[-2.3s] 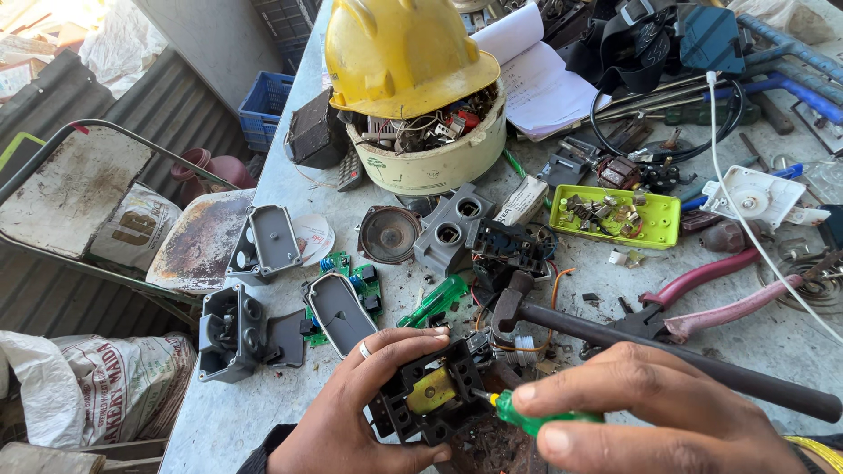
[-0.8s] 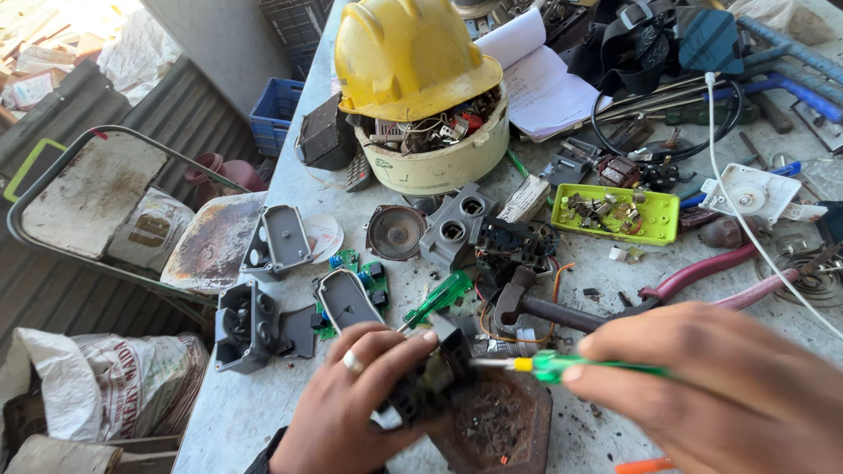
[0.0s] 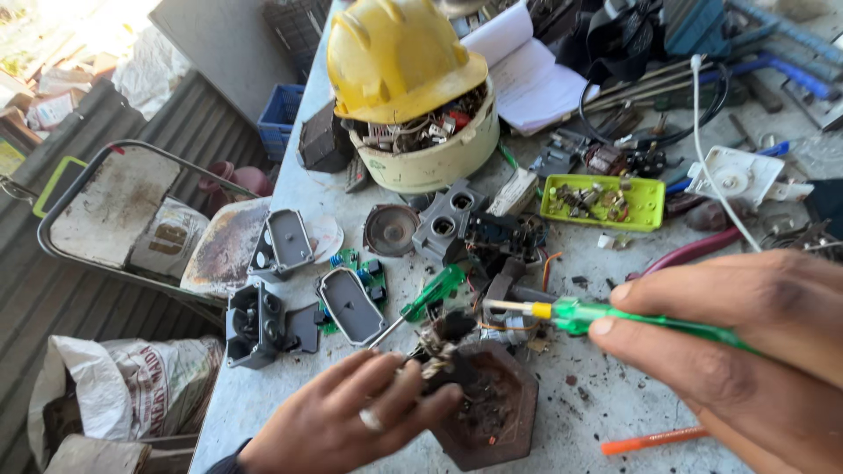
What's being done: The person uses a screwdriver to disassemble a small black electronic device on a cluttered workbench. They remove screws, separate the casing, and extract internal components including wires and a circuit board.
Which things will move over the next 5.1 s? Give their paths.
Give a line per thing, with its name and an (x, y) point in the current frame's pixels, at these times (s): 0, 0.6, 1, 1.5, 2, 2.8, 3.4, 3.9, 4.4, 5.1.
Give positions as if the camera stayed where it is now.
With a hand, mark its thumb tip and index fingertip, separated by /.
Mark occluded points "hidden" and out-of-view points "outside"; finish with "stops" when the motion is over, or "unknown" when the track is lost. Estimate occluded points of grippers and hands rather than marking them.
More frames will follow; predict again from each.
green screwdriver with yellow collar: (580, 315) (515, 349) (509, 351) (509, 356) (502, 364) (486, 336) (503, 347) (492, 336) (501, 351) (497, 357)
left hand: (390, 407)/(444, 388) (423, 406)/(400, 329) (425, 407)/(405, 330) (430, 411)/(409, 330) (454, 411)/(418, 328) (452, 399)/(411, 320) stops
right hand: (644, 362)/(591, 342) (583, 405)/(543, 349) (548, 400)/(542, 350) (533, 410)/(534, 350) (526, 426)/(519, 369) (547, 413)/(507, 363) (564, 442)/(511, 373) (553, 415)/(515, 322) (571, 429)/(530, 364) (569, 429)/(519, 398)

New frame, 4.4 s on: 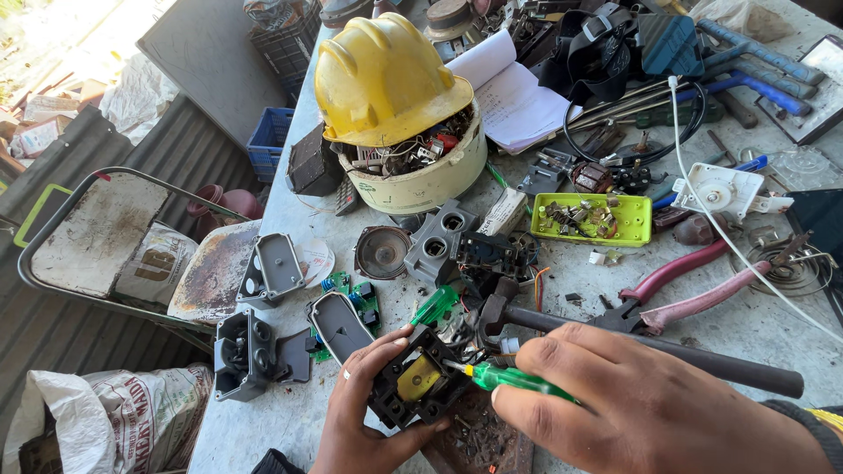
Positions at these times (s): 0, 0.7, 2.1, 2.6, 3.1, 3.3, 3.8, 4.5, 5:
black plastic electrical device with yellowish coil: (416, 379) (416, 379) (382, 390) (399, 420) (374, 399) (371, 397) (373, 411) (378, 408) (414, 404)
green screwdriver with yellow collar: (493, 377) (488, 382) hidden hidden (494, 373) (498, 364) (532, 370) (510, 432) (503, 454)
left hand: (446, 425)/(403, 343) (444, 424)/(400, 343) (325, 399)/(392, 343) outside/(404, 368) (403, 423)/(358, 356) (395, 425)/(355, 358) (400, 461)/(355, 365) (404, 468)/(372, 364) (419, 453)/(411, 370)
right hand: (566, 455)/(522, 390) (565, 455)/(512, 425) (476, 428)/(448, 401) (466, 440)/(449, 416) (512, 391)/(485, 349) (539, 375)/(490, 343) (539, 394)/(502, 338) (511, 440)/(493, 417) (512, 470)/(492, 444)

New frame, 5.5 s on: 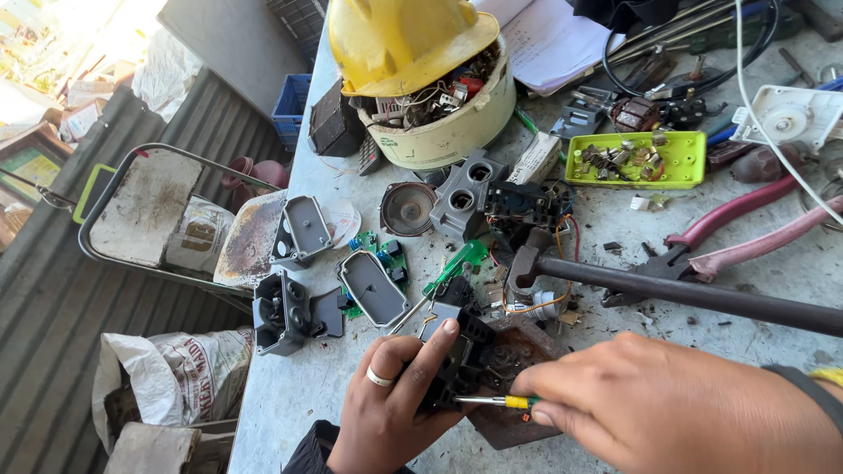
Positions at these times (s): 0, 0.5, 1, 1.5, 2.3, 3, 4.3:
green screwdriver with yellow collar: (532, 403) (524, 406) (523, 405) (485, 394) (487, 395) (483, 395) (516, 402)
left hand: (460, 411)/(449, 325) (478, 409)/(441, 327) (472, 404)/(448, 329) (469, 392)/(434, 319) (464, 396)/(427, 319) (465, 395)/(429, 320) (472, 391)/(414, 319)
right hand: (544, 427)/(533, 405) (545, 432)/(556, 418) (561, 439)/(563, 419) (545, 437)/(516, 388) (567, 444)/(518, 398) (560, 448)/(519, 400) (542, 438)/(551, 413)

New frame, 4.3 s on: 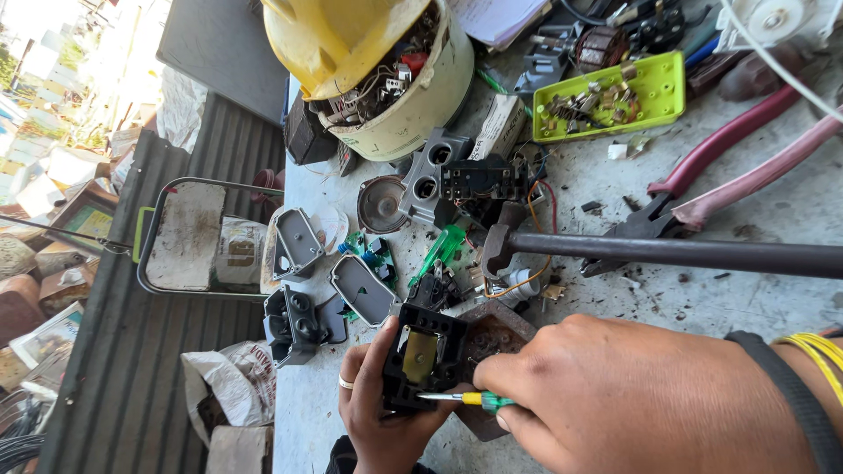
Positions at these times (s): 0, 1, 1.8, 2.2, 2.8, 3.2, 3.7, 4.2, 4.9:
green screwdriver with yellow collar: (493, 402) (479, 398) (488, 388) (468, 399) (458, 385) (513, 369) (506, 375) (490, 356) (488, 374)
left hand: (465, 385)/(390, 323) (468, 382)/(398, 326) (462, 378)/(402, 326) (464, 373)/(400, 321) (453, 368)/(398, 308) (458, 365)/(404, 312) (460, 364)/(402, 311) (463, 371)/(396, 312) (450, 371)/(389, 311)
right hand: (520, 439)/(533, 408) (528, 434)/(534, 404) (521, 426)/(537, 408) (521, 415)/(531, 404) (506, 417)/(502, 381) (520, 400)/(501, 379) (519, 405)/(514, 374) (525, 375)/(497, 337) (525, 411)/(513, 384)

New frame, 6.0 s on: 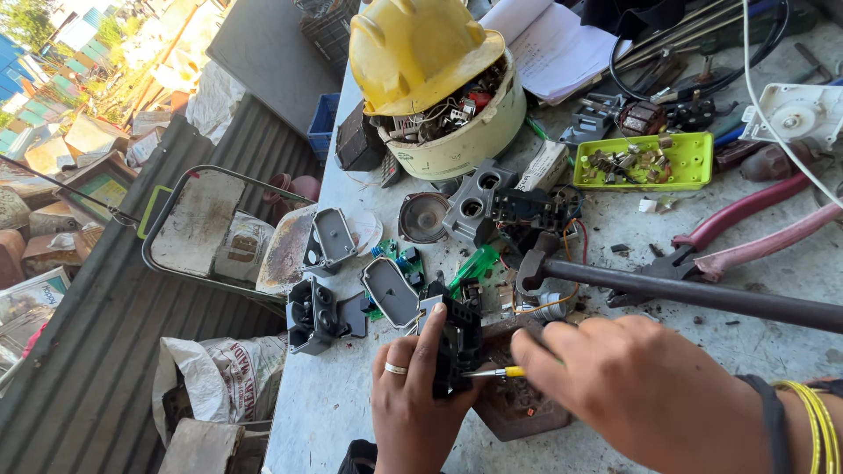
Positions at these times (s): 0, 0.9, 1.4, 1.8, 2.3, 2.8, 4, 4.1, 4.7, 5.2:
green screwdriver with yellow collar: (522, 371) (512, 373) (508, 376) (519, 377) (510, 377) (511, 376) (502, 386) (502, 379) (543, 395) (538, 406)
left hand: (477, 374)/(437, 305) (474, 376)/(436, 309) (477, 372)/(434, 309) (477, 371)/(434, 309) (475, 374)/(434, 308) (480, 371)/(434, 308) (485, 366)/(427, 307) (479, 367)/(427, 306) (500, 387)/(434, 322) (501, 387)/(431, 325)
right hand: (561, 402)/(537, 358) (563, 399)/(535, 372) (554, 411)/(529, 380) (550, 414)/(550, 386) (559, 406)/(531, 369) (558, 414)/(539, 372) (550, 435)/(515, 390) (549, 430)/(518, 396) (555, 435)/(569, 404) (555, 446)/(578, 417)

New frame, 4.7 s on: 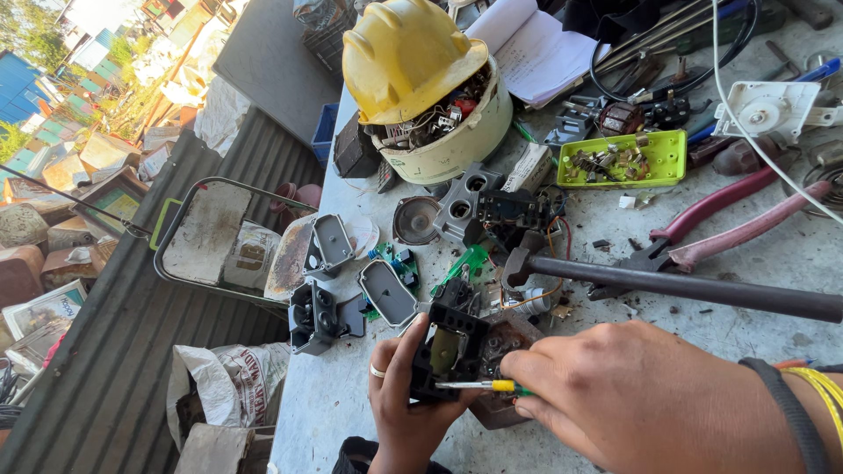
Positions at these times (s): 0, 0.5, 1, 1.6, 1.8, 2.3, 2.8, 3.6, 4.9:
green screwdriver with yellow collar: (519, 387) (515, 398) (511, 397) (510, 391) (509, 391) (488, 390) (490, 390) (489, 400) (501, 395)
right hand: (530, 424)/(544, 395) (530, 435)/(553, 408) (526, 434)/(553, 411) (524, 428)/(552, 407) (523, 424)/(550, 409) (526, 413)/(521, 381) (521, 407)/(548, 395) (526, 425)/(531, 413) (522, 448)/(504, 405)

